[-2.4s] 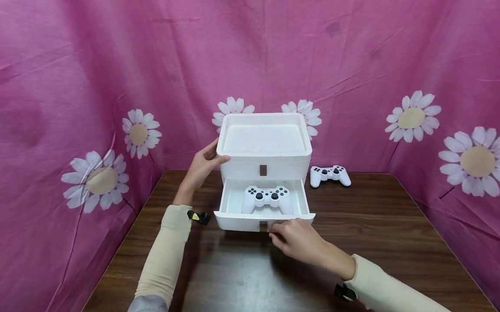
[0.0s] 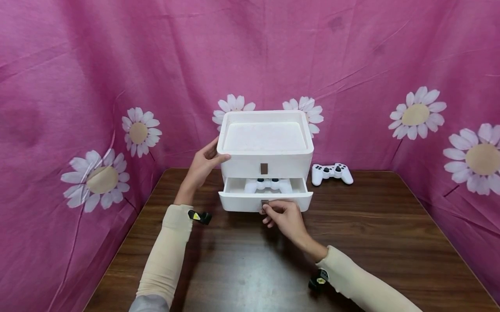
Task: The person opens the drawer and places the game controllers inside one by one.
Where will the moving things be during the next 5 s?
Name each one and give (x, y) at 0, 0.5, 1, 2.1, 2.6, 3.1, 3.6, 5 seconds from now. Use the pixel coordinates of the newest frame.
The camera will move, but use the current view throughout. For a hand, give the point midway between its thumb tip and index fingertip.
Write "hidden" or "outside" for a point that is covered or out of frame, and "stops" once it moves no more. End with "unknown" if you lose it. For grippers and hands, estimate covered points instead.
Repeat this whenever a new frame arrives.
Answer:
white plastic drawer with brown tab: (265, 200) (265, 188) stops
white plastic drawer with brown tab: hidden (264, 201) (264, 201) (264, 201) (264, 200) (264, 199) (264, 203) (265, 228)
right hand: (267, 209) (266, 195) (266, 189) (273, 207) (265, 204) (265, 203) (266, 208) (267, 240)

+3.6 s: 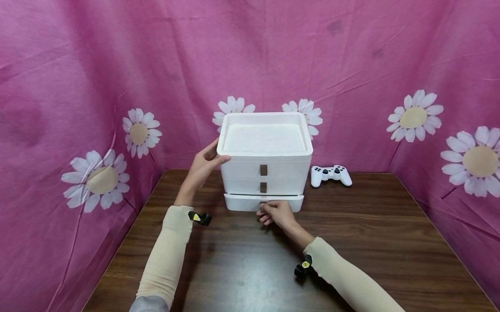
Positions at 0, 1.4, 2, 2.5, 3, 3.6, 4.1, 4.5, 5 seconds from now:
white plastic drawer with brown tab: (263, 204) (264, 229) (264, 233) stops
right hand: (265, 209) (266, 241) (266, 245) (277, 250) (316, 205) (336, 167) (334, 164) (336, 169) (332, 176)

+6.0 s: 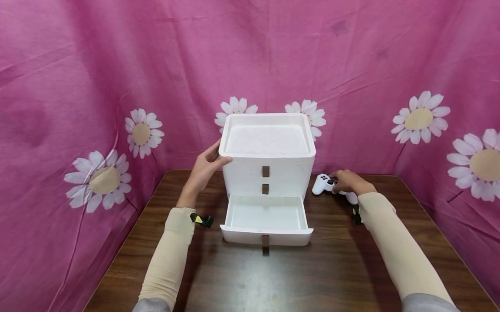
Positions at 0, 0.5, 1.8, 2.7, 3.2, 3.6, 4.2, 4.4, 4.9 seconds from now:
white game controller: (336, 186) (337, 186) (344, 184) (333, 191) (320, 191) (307, 194) (291, 195) (285, 199) (274, 203)
right hand: (339, 186) (340, 187) (344, 184) (332, 195) (321, 199) (314, 201) (293, 202) (286, 204) (276, 209)

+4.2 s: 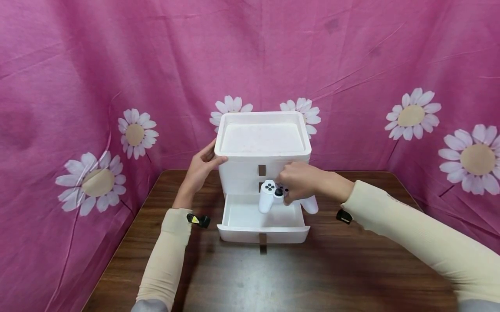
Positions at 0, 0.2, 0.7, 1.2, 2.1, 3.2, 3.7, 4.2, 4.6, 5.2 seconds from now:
white game controller: (287, 193) (282, 197) (271, 202) (268, 206) (266, 210) stops
right hand: (290, 200) (283, 202) (272, 207) (268, 210) (269, 213) (269, 208) (270, 210) (270, 223) (271, 236) (274, 247)

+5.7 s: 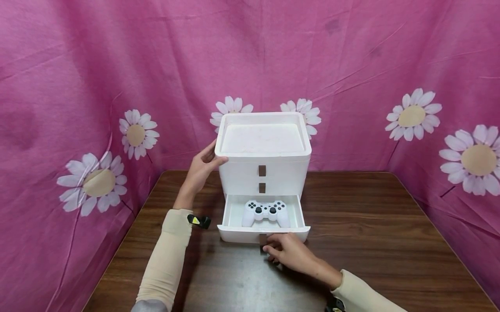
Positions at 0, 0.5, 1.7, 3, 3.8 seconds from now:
white plastic drawer with brown tab: (263, 234) (264, 234) (262, 227) (263, 203) (262, 202)
right hand: (268, 252) (265, 249) (264, 239) (265, 210) (270, 207)

